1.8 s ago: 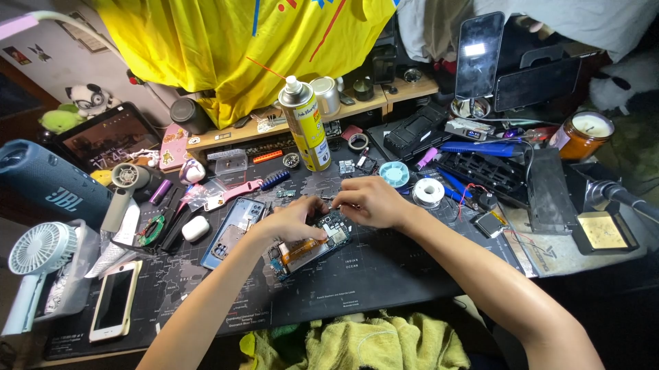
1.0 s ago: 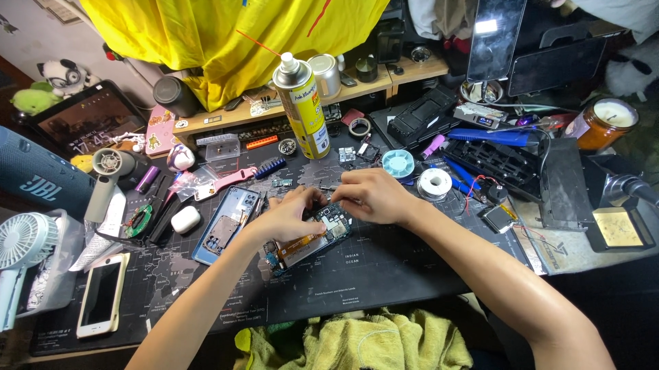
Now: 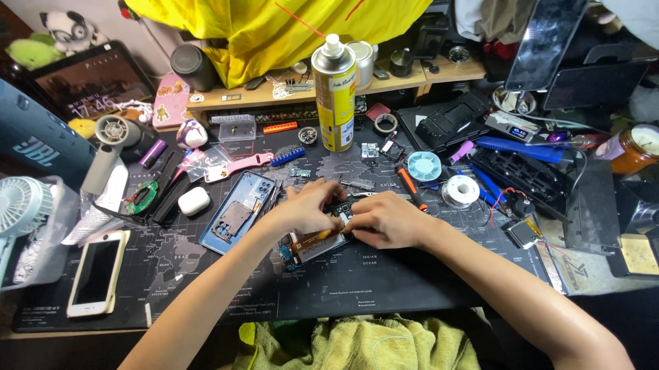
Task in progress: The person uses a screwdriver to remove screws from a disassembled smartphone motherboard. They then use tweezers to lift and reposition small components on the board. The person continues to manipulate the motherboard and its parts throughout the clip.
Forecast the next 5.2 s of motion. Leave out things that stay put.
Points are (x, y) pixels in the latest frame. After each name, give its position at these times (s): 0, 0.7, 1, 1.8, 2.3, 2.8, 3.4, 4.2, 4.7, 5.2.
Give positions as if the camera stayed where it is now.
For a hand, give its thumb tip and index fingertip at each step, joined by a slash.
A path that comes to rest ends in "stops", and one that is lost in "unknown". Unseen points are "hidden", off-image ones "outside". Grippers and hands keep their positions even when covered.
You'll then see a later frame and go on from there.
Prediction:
opened smartphone with exposed motherboard: (315, 239) (328, 234) (345, 225) (355, 221) (354, 224) (352, 229) (350, 232) (346, 236) (343, 236) (337, 237)
left hand: (344, 228)/(342, 201) (336, 218)/(338, 193) (332, 249)/(341, 232) (337, 254)/(342, 235) (338, 258)/(342, 235) (339, 260)/(343, 232) (335, 264)/(346, 238) (328, 264)/(340, 239) (336, 251)/(338, 238) (333, 257)/(335, 234)
right hand: (351, 230)/(359, 233) (370, 197)/(365, 202) (367, 201)/(365, 205) (363, 211)/(367, 212) (362, 213)/(369, 214) (365, 211)/(368, 213) (369, 208)/(372, 212) (367, 207)/(365, 210) (361, 213)/(362, 215) (383, 186)/(367, 179)

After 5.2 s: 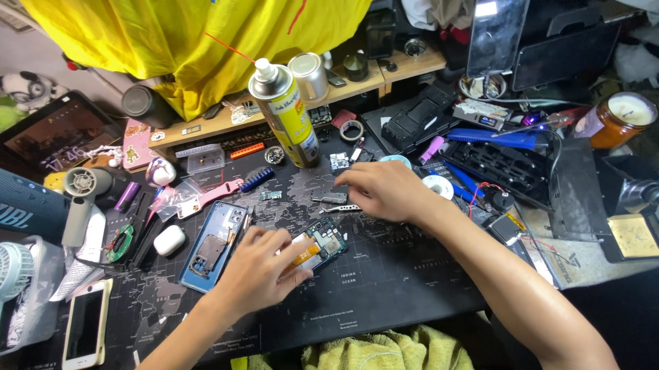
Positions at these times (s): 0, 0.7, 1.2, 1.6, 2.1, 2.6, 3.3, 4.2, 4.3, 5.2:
orange and black screwdriver: hidden (389, 192) (390, 169) (383, 151) (378, 152) (378, 151) (380, 151) (380, 150) (380, 151) (393, 137)
left hand: (311, 271)/(310, 246) (208, 175)/(192, 197) (216, 204)/(223, 207) (232, 203)/(236, 209) (233, 199)/(240, 205) (232, 206)/(236, 212) (244, 210)/(243, 210) (247, 210)/(249, 207) (248, 207)/(248, 209) (308, 215)/(304, 224)
right hand: (352, 190)/(336, 184) (382, 198)/(373, 168) (389, 174)/(371, 140) (381, 155)/(384, 115) (378, 156)/(380, 116) (379, 156)/(384, 113) (381, 156)/(386, 109) (382, 154)/(386, 108) (382, 153)/(386, 108) (390, 141)/(407, 98)

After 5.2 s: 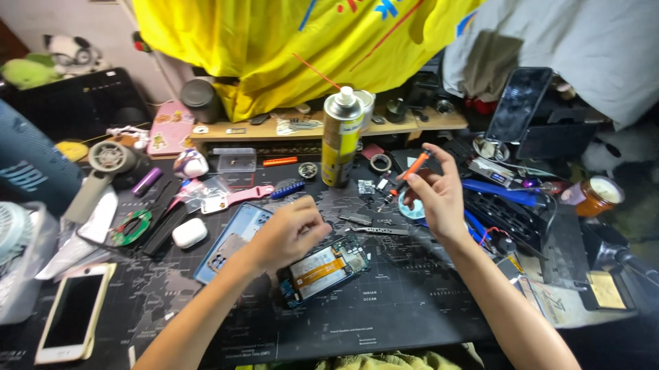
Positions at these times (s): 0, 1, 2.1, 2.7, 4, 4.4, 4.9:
orange and black screwdriver: (411, 173) (379, 183) (379, 194) (382, 190) (350, 199) (349, 199) (339, 200)
opened smartphone with exposed motherboard: (322, 271) (329, 260) (332, 255) (330, 255) (323, 254) stops
left hand: (327, 229)/(320, 236) (360, 245)/(348, 241) (362, 238)/(348, 236) (363, 250)/(350, 231) (324, 229)/(327, 218) stops
right hand: (410, 176)/(427, 144) (382, 185)/(388, 159) (373, 202)/(390, 171) (374, 200)/(392, 169) (349, 209)/(355, 181) (348, 209)/(353, 181) (341, 208)/(337, 179)

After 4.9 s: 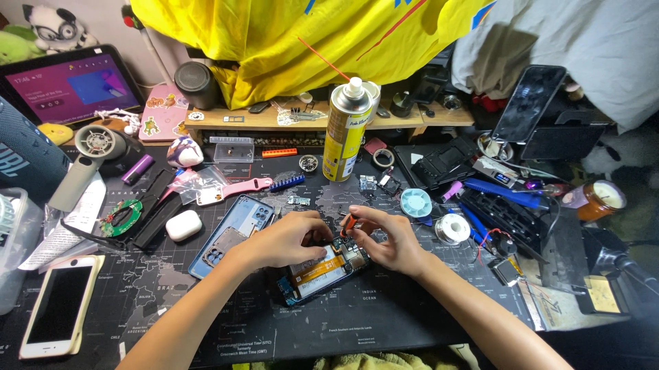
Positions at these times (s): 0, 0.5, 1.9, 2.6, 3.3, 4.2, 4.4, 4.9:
right hand: (350, 231)/(348, 203) (349, 214)/(343, 194) (353, 229)/(343, 207) (349, 228)/(342, 211) (348, 227)/(344, 210) (349, 227)/(346, 211) (347, 228)/(347, 213) (344, 230)/(343, 214)

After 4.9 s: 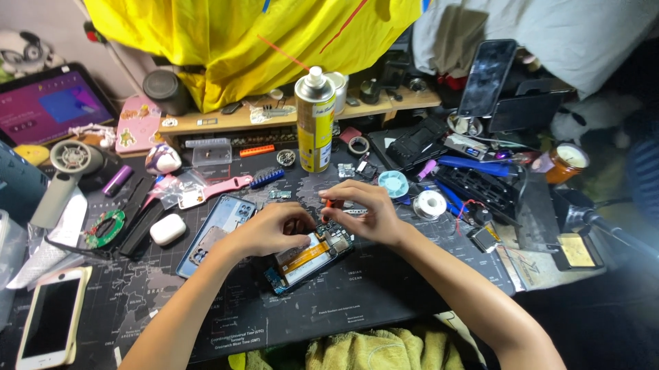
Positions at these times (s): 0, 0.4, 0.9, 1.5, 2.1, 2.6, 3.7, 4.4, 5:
orange and black screwdriver: (327, 210) (322, 206) (323, 215) (325, 213) (328, 215) (332, 222) (379, 184) (404, 158) (402, 159)
opened smartphone with exposed motherboard: (308, 258) (311, 258) (311, 258) (311, 258) (311, 258) (311, 258) (319, 271) stops
left hand: (313, 240)/(314, 226) (232, 160)/(241, 155) (205, 166)/(205, 165) (242, 219)/(233, 213) (245, 200)/(245, 193) (271, 210)/(272, 204) (332, 241)/(329, 239) (330, 233)/(325, 231) (321, 229)/(313, 230)
right hand: (322, 211)/(319, 196) (327, 211)/(314, 193) (329, 217)/(330, 206) (335, 216)/(329, 205) (337, 213)/(320, 206) (342, 222)/(324, 217) (385, 173)/(394, 169) (413, 141)/(422, 138) (410, 142)/(420, 137)

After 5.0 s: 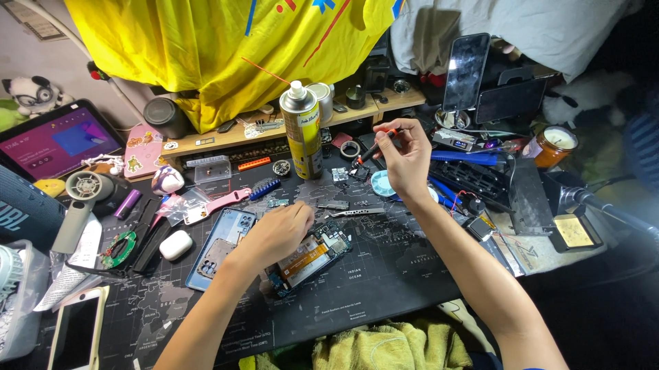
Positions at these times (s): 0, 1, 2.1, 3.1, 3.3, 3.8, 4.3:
orange and black screwdriver: (373, 149) (367, 151) (371, 151) (367, 156) (368, 157) (364, 162) (324, 176)
left hand: (309, 223)/(303, 225) (301, 213)/(299, 215) (236, 214)/(236, 214) (248, 225)/(250, 217) (246, 225)/(251, 216) (237, 201)/(237, 198) (275, 204)/(269, 205)
right hand: (378, 132)/(386, 127) (371, 134)/(379, 129) (377, 134)/(386, 127) (375, 137)/(383, 130) (376, 137)/(384, 131) (372, 140)/(374, 128) (318, 176)/(314, 145)

